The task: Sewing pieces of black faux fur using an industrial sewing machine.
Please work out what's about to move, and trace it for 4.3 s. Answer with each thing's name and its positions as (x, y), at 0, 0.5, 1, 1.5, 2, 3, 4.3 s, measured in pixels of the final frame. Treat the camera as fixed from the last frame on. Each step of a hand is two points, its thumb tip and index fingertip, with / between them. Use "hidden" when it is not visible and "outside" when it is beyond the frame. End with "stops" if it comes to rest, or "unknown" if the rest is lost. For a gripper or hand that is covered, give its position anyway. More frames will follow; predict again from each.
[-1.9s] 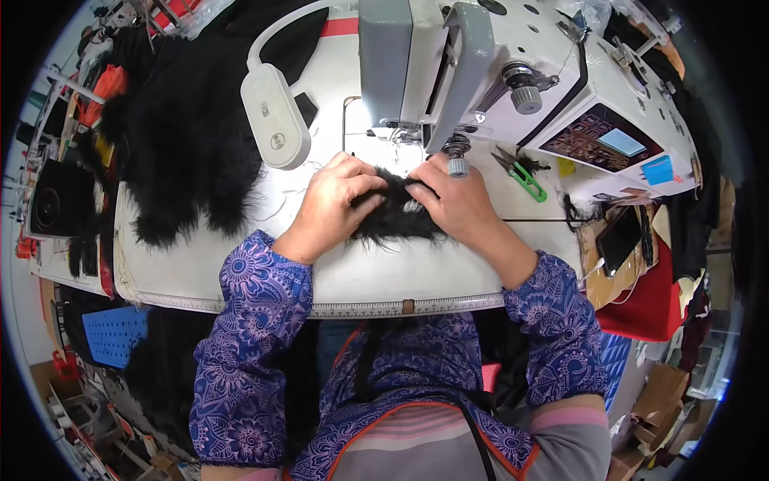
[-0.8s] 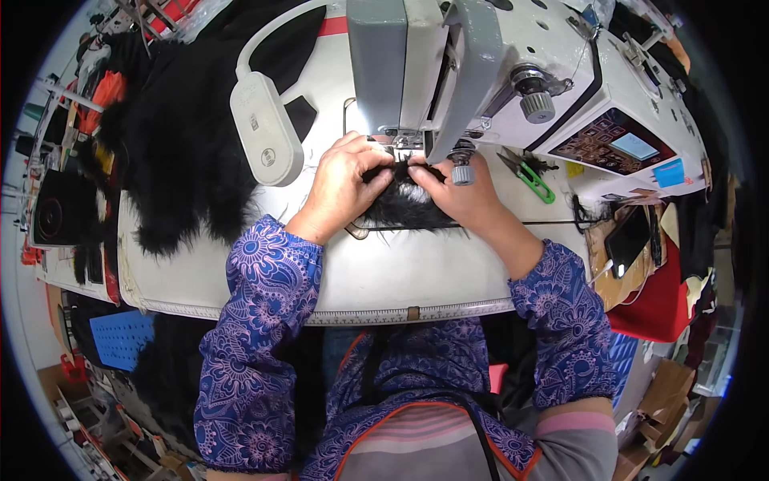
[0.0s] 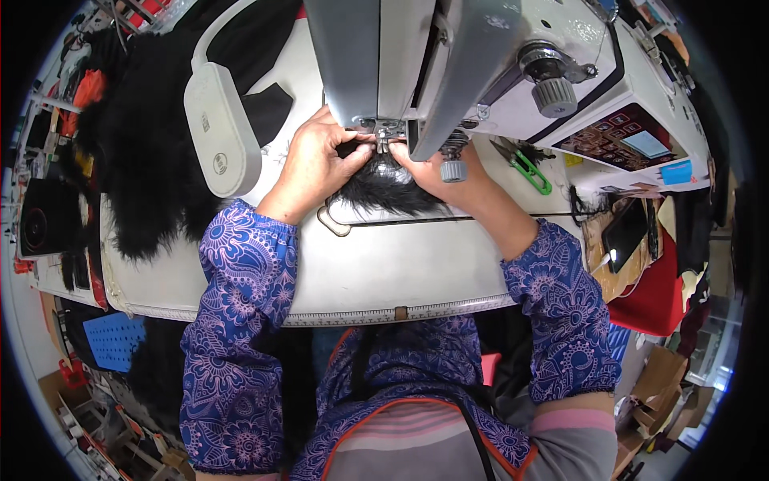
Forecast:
black faux fur cuff: (384, 186) (386, 184) (388, 180) (392, 237) (386, 264) (386, 284) (430, 300)
black fabric garment with long sleeve: (186, 66) (186, 66) (186, 66) (186, 66) (197, 151) (294, 210) (310, 253)
left hand: (364, 153)/(369, 136) (368, 148)/(368, 135) (369, 148)/(367, 135) (373, 209)/(371, 195) (282, 232)/(285, 208) (397, 338)/(355, 269) (377, 323)/(372, 294)
right hand: (390, 157)/(395, 142) (391, 147)/(389, 133) (390, 143)/(395, 134) (405, 216)/(402, 199) (412, 252)/(402, 232) (423, 302)/(432, 279) (441, 375)/(435, 340)

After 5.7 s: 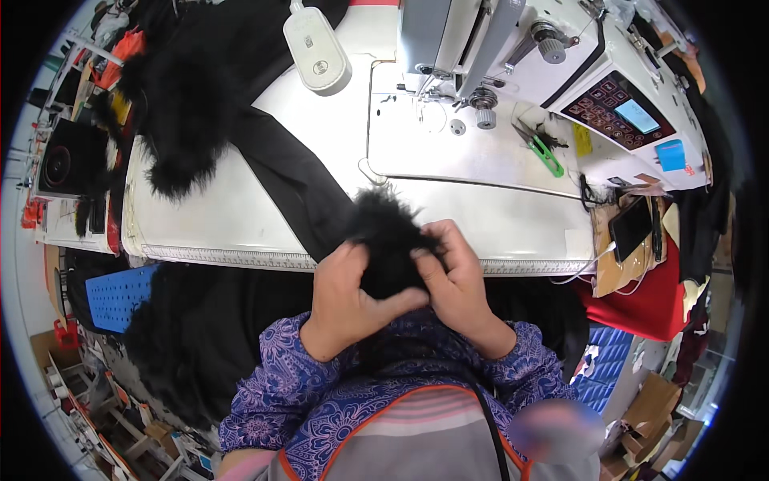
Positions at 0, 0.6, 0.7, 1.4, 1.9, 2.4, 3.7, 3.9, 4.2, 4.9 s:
black faux fur cuff: (387, 238) (386, 232) (386, 231) (375, 220) (339, 212) (319, 110) (372, 178) (371, 178) (375, 179) (380, 190)
black fabric garment with long sleeve: (300, 180) (319, 186) (318, 185) (323, 163) (304, 155) (308, 178) (318, 211) stops
left hand: (418, 294)/(393, 252) (235, 201)/(283, 169) (226, 195)/(282, 164) (290, 156)/(288, 146) (288, 118)/(283, 116) (293, 124)/(298, 117) (358, 161)/(372, 138) (354, 160)/(362, 141) (360, 157)/(362, 146) (371, 178)/(374, 162)
right hand: (413, 251)/(415, 237) (413, 228)/(412, 218) (413, 228)/(406, 217) (406, 220)/(397, 191) (397, 214)/(380, 196) (392, 213)/(384, 198) (392, 207)/(388, 188) (394, 211)/(390, 193) (391, 205)/(386, 193) (397, 193)/(399, 176)

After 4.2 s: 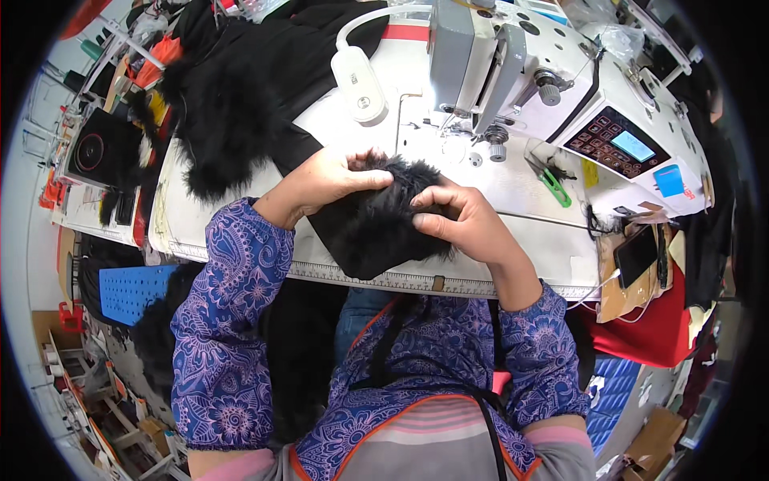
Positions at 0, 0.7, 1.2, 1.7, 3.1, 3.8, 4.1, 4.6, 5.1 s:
black faux fur cuff: (399, 202) (403, 212) (408, 206) (382, 181) (434, 180) (435, 173) stops
black fabric garment with long sleeve: (342, 226) (342, 229) (304, 165) (300, 91) (374, 125) (384, 119) (381, 123) (380, 122) (374, 124)
left hand: (387, 181)/(389, 171) (395, 201)/(398, 187) (391, 219)/(395, 196) (330, 199)/(324, 191) (422, 173)/(430, 159) (416, 185)/(425, 173) (416, 198)/(426, 181) (408, 194)/(425, 181) (411, 203)/(429, 189)
right hand: (412, 226)/(408, 216) (417, 216)/(420, 200) (418, 221)/(420, 203) (385, 189)/(371, 163) (455, 196)/(448, 176) (454, 199)/(451, 182) (450, 199)/(447, 175) (448, 197)/(441, 175) (454, 201)/(448, 183)

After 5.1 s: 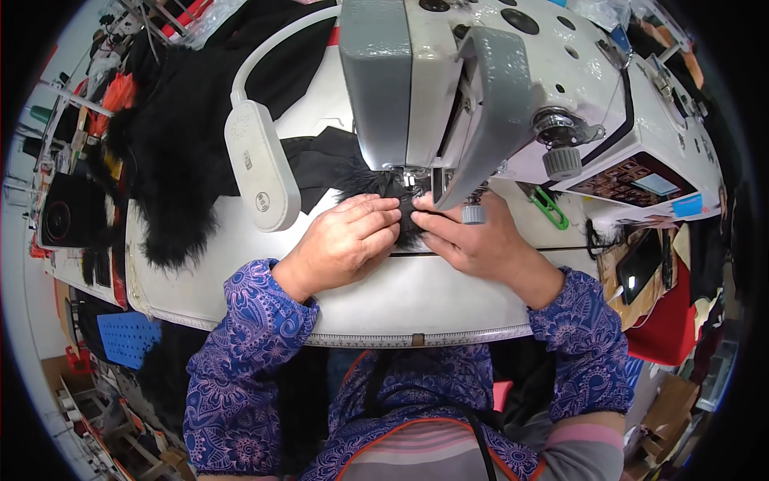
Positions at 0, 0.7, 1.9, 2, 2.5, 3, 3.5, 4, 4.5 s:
black faux fur cuff: (404, 207) (409, 203) (393, 190) (393, 191) (391, 199) (397, 208) (400, 204) (384, 210) (384, 205)
black fabric garment with long sleeve: (324, 159) (323, 147) (339, 129) (341, 129) (339, 143) (332, 151) (331, 155) (335, 156) (294, 75)
left hand: (381, 244)/(398, 228) (384, 221)/(396, 198) (363, 195)/(367, 173) (354, 184)/(354, 161) (317, 168)/(326, 158) (368, 217)/(372, 202) (376, 223)/(380, 210) (337, 196)/(330, 166) (335, 105)/(347, 86)
right hand: (430, 238)/(420, 220) (424, 221)/(426, 196) (431, 215)/(427, 195) (431, 217)/(428, 196) (431, 224)/(421, 208) (429, 221)/(420, 205) (426, 219)/(419, 199) (425, 238)/(414, 216) (424, 243)/(412, 215)

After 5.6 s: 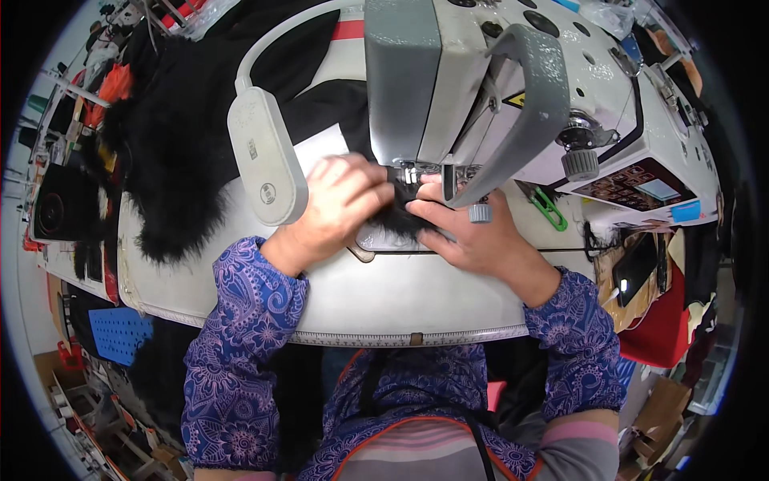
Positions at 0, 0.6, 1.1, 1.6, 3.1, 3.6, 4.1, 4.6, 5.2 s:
black faux fur cuff: (396, 210) (393, 211) (386, 203) (378, 205) (402, 211) (408, 208) (408, 208) (413, 213) (415, 206)
black fabric garment with long sleeve: (330, 106) (322, 122) (319, 117) (344, 102) (334, 101) (324, 105) stops
left hand: (365, 202)/(380, 187) (370, 228)/(375, 216) (361, 219)/(362, 191) (339, 114)/(338, 102) (377, 248)/(393, 236) (373, 223)/(389, 209) (376, 236)/(391, 221) (387, 245)/(392, 230) (385, 226)/(400, 200)
right hand: (427, 236)/(418, 211) (425, 240)/(412, 211) (409, 246)/(406, 202) (407, 251)/(407, 210) (436, 232)/(428, 211) (442, 222)/(434, 200) (444, 224)/(432, 210) (438, 231)/(431, 209) (444, 222)/(440, 198)

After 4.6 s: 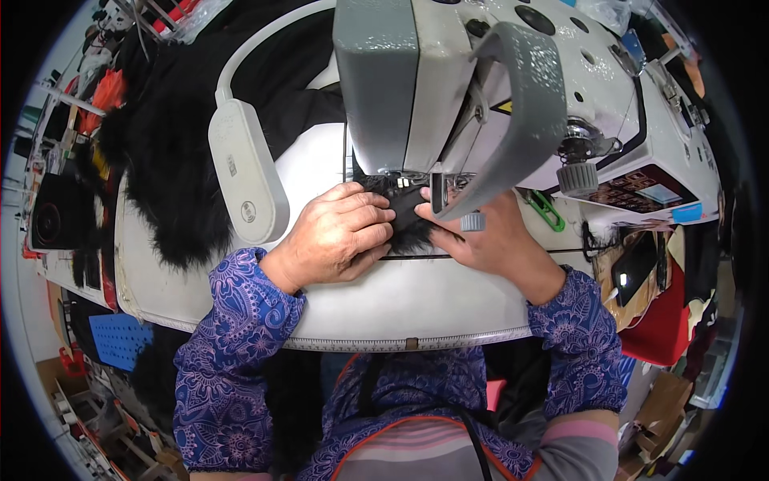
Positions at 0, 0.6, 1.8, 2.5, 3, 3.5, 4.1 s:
black faux fur cuff: (406, 216) (409, 208) (408, 214) (396, 210) (380, 215) (398, 228) (396, 221)
black fabric garment with long sleeve: (312, 108) (316, 106) (324, 104) (324, 115) (325, 114) (331, 103) (330, 105)
left hand: (380, 248)/(385, 234) (378, 230)/(393, 204) (382, 227)/(396, 214) (363, 226)/(372, 212) (339, 185)/(342, 152) (366, 231)/(382, 221) (369, 210)/(380, 200)
right hand: (432, 234)/(424, 212) (439, 224)/(434, 200) (434, 223)/(426, 203) (433, 229)/(426, 219) (430, 235)/(422, 231) (428, 237)/(419, 226) (424, 237)/(422, 220)

